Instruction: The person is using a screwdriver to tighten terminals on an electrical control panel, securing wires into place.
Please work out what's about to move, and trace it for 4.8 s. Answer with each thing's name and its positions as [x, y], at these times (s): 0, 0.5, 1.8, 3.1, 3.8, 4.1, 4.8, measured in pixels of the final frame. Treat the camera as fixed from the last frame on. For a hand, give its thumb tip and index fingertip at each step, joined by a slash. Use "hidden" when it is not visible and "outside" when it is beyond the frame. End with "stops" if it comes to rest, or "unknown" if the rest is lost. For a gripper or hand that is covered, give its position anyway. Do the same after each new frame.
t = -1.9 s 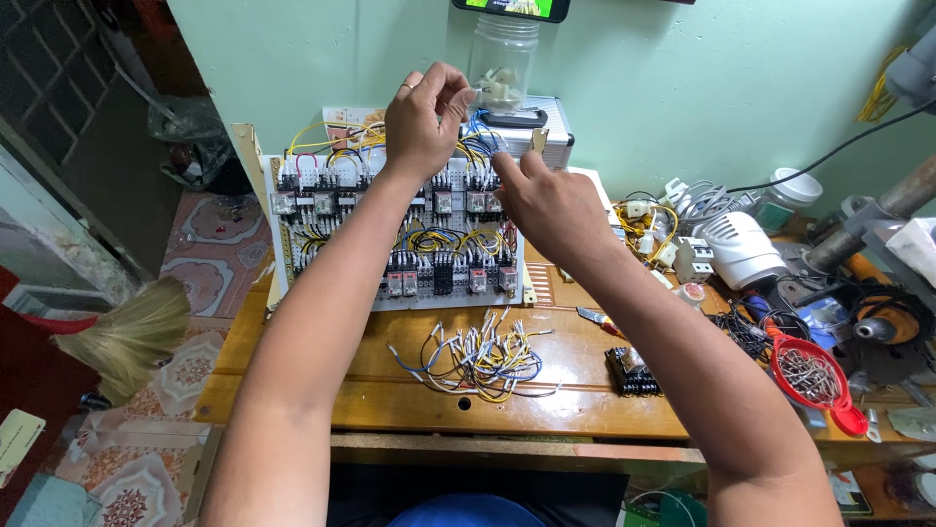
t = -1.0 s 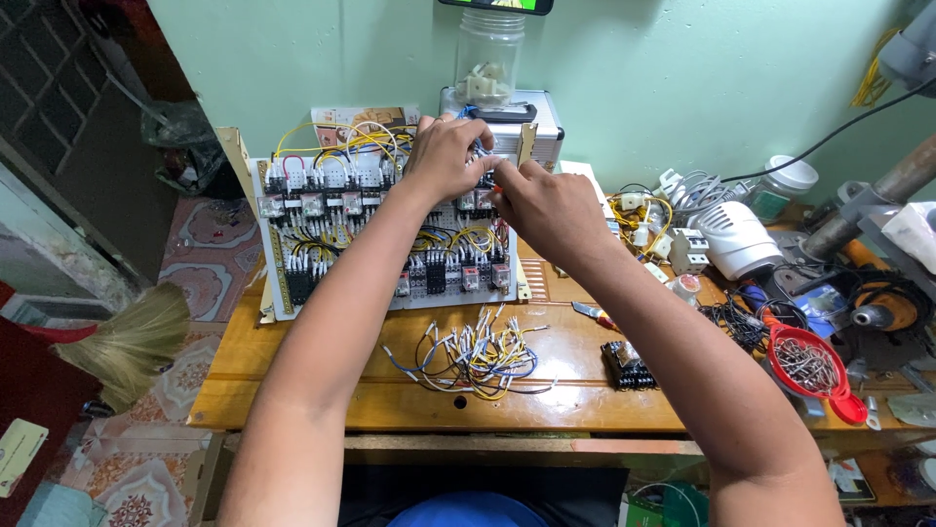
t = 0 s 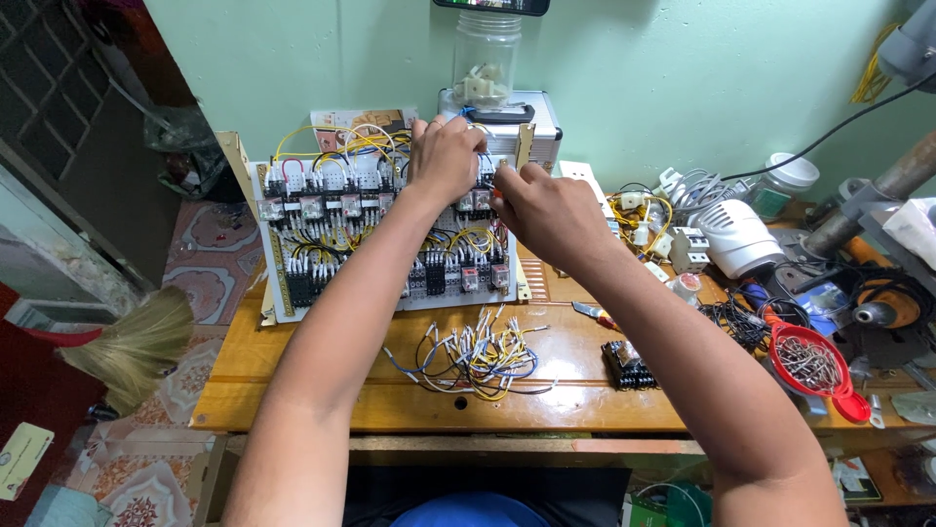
blue wire with white ends: [481, 138] [483, 140] [482, 138] [482, 136] [484, 135] [485, 137] [486, 157]
left hand: [471, 150]/[480, 153] [481, 161]/[479, 162] [485, 172]/[483, 171] [486, 171]/[483, 175] [474, 156]/[486, 163] [480, 163]/[484, 170] [489, 147]/[483, 149]
right hand: [501, 199]/[504, 186] [508, 196]/[510, 190] [502, 198]/[507, 185] [487, 187]/[509, 184] [493, 187]/[492, 178] [495, 199]/[479, 180] [491, 197]/[497, 180]

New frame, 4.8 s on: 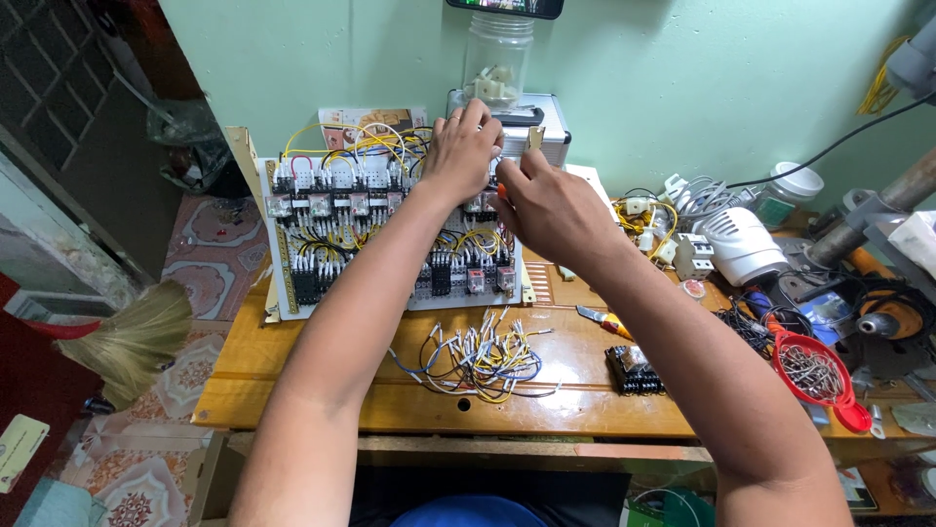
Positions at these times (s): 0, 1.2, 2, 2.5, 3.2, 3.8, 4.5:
blue wire with white ends: [494, 158] [494, 148] [490, 152] [491, 146] stops
left hand: [498, 148]/[492, 150] [503, 156]/[494, 150] [503, 157]/[489, 158] [502, 150]/[488, 156] [488, 170]/[488, 172] [492, 171]/[489, 170] [483, 166]/[482, 161]
right hand: [501, 199]/[507, 181] [513, 208]/[501, 183] [506, 203]/[498, 188] [500, 190]/[501, 178] [500, 190]/[506, 187] [499, 192]/[501, 189] [493, 193]/[483, 184]

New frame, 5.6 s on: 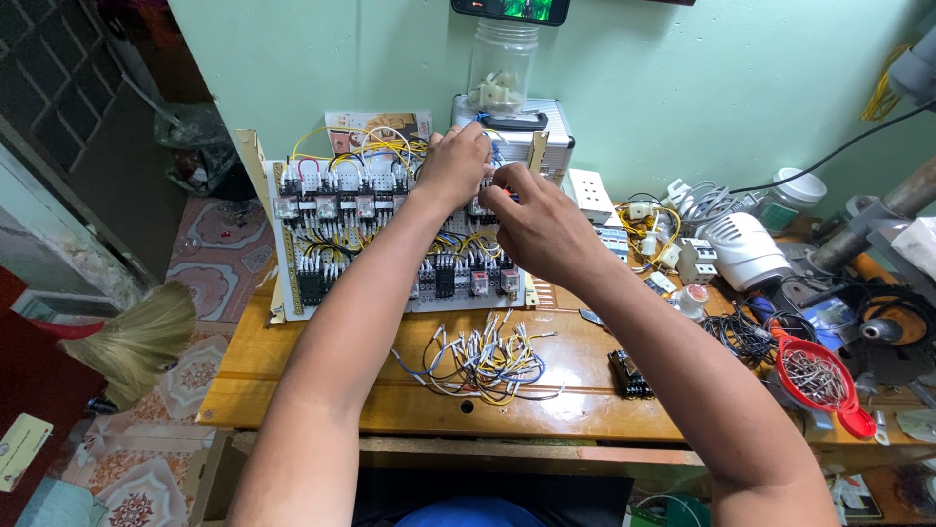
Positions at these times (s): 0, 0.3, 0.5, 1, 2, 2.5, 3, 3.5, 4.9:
right hand: [503, 217]/[492, 205] [506, 207]/[496, 200] [503, 211]/[496, 198] [506, 205]/[499, 190] [510, 204]/[502, 187] [508, 208]/[506, 185] [510, 201]/[504, 175] [497, 202]/[512, 194] [499, 212]/[513, 194]

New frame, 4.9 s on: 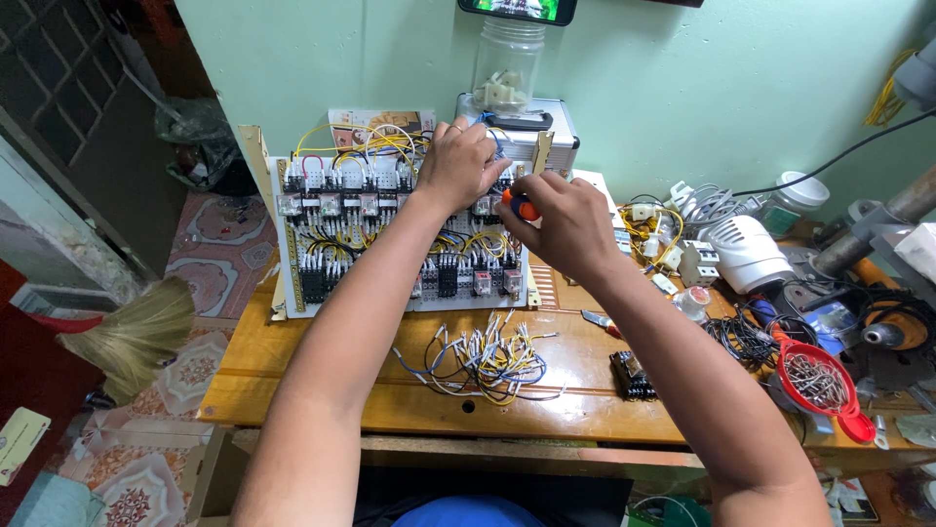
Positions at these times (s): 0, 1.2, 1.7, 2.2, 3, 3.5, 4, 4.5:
orange-handled screwdriver: [519, 205] [538, 185] [534, 189] [524, 193] [517, 185] stops
left hand: [508, 159]/[485, 165] [494, 160]/[505, 159] [499, 163]/[505, 162] [498, 162]/[506, 161] [498, 162]/[503, 163] [497, 162]/[499, 164] [492, 157]/[491, 159] [496, 155]/[492, 159]
right hand: [502, 210]/[516, 192] [522, 190]/[535, 170] [519, 194]/[532, 175] [515, 196]/[521, 180] [510, 190]/[528, 181] [524, 180]/[528, 175] [510, 178]/[509, 173] [524, 187]/[521, 173]

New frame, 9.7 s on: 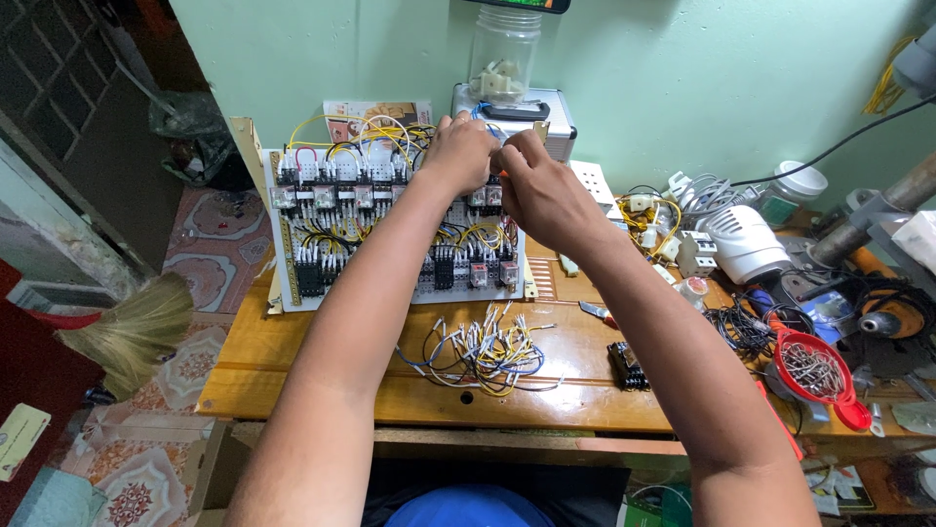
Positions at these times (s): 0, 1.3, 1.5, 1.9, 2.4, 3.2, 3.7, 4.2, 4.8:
left hand: [488, 157]/[494, 159] [495, 157]/[495, 158] [491, 155]/[491, 156] [488, 155]/[493, 162] [494, 157]/[493, 153] [494, 147]/[492, 144] stops
right hand: [508, 176]/[503, 171] [502, 180]/[496, 176] [501, 187]/[493, 181] [501, 188]/[494, 185] [509, 192]/[487, 175] [509, 177]/[502, 159] [512, 176]/[503, 142] stops

